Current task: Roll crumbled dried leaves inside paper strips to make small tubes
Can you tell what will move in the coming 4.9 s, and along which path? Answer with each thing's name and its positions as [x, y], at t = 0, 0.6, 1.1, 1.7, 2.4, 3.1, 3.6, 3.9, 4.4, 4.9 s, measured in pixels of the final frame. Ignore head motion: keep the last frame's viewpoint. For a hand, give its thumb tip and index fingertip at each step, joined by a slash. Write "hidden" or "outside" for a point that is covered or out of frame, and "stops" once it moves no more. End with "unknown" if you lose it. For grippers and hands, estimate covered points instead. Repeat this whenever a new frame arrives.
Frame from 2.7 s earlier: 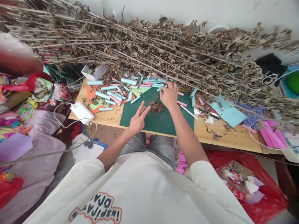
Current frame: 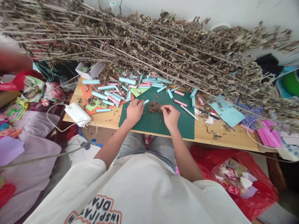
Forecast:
left hand: [144, 105]/[145, 101] [156, 108]/[158, 104] [157, 105]/[159, 105] [157, 107]/[159, 106] [156, 104]/[157, 102] [156, 108]/[159, 106] [158, 107]/[159, 105] [155, 105]/[157, 104] [148, 111]/[156, 104] [146, 108]/[151, 104]
right hand: [163, 107]/[161, 108] [159, 106]/[157, 106] [162, 103]/[160, 104] [159, 106]/[158, 105] [164, 105]/[162, 104] [164, 108]/[162, 105] [160, 108]/[159, 105] [165, 106]/[164, 102] [155, 113]/[157, 101] [166, 107]/[163, 104]

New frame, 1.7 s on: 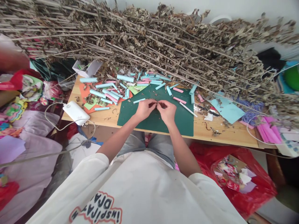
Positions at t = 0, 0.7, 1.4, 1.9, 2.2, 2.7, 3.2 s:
left hand: [155, 104]/[158, 103] [155, 101]/[156, 99] [155, 106]/[158, 104] [157, 104]/[158, 102] [154, 103]/[156, 101] [147, 108]/[155, 101] [145, 105]/[150, 102]
right hand: [158, 103]/[157, 102] [162, 103]/[161, 101] [163, 105]/[161, 102] [159, 106]/[157, 102] [164, 103]/[163, 100] [154, 111]/[156, 98] [165, 105]/[162, 101]

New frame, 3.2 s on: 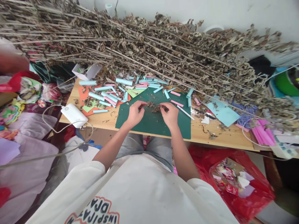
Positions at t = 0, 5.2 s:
left hand: [143, 108]/[148, 105] [155, 91]/[155, 86]
right hand: [163, 108]/[160, 104] [164, 96]/[177, 76]

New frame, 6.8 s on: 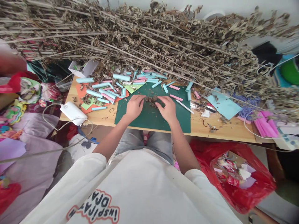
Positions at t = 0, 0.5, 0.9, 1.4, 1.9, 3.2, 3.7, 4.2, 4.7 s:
crumbled dried leaves: [151, 100] [152, 101] [156, 102] [156, 101] [156, 102] [156, 104] [152, 102] [145, 101] [152, 102]
light blue paper tube: [136, 100] [136, 100] [136, 100] [136, 100] [136, 100] [136, 100] [140, 99] [136, 98] [149, 112]
left hand: [143, 100]/[146, 96] [142, 102]/[143, 97] [156, 100]/[157, 96] [155, 103]/[155, 98] [155, 102]/[155, 99] [156, 103]/[154, 102] [140, 100]/[141, 97] [137, 100]/[136, 98] [151, 112]/[153, 109]
right hand: [157, 103]/[157, 97] [158, 100]/[157, 98] [162, 100]/[161, 99] [158, 103]/[158, 99] [158, 102]/[158, 101] [156, 105]/[155, 100] [158, 103]/[156, 100] [144, 99]/[143, 100] [158, 109]/[157, 108]

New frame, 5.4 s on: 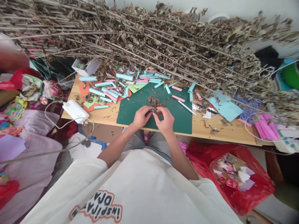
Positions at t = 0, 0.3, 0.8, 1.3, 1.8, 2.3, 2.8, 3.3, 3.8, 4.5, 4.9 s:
right hand: [155, 113]/[154, 109] [165, 109]/[162, 106] [163, 105]/[161, 105] [166, 107]/[164, 107] [155, 112]/[153, 111] [156, 110]/[153, 109] [156, 110]/[154, 110] [152, 113]/[151, 108] [154, 111]/[153, 109] [154, 112]/[154, 110] [156, 109]/[155, 108]

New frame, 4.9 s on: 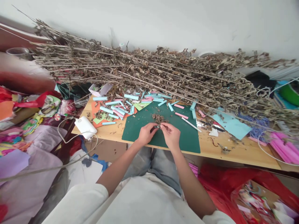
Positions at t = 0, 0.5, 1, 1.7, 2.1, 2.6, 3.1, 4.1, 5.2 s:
right hand: [162, 126]/[161, 124] [161, 126]/[159, 127] [161, 127]/[157, 126] [161, 126]/[160, 126] [159, 128]/[157, 125] [166, 117]/[162, 115] [171, 120]/[169, 115] [170, 119]/[167, 118] [167, 117]/[168, 117]

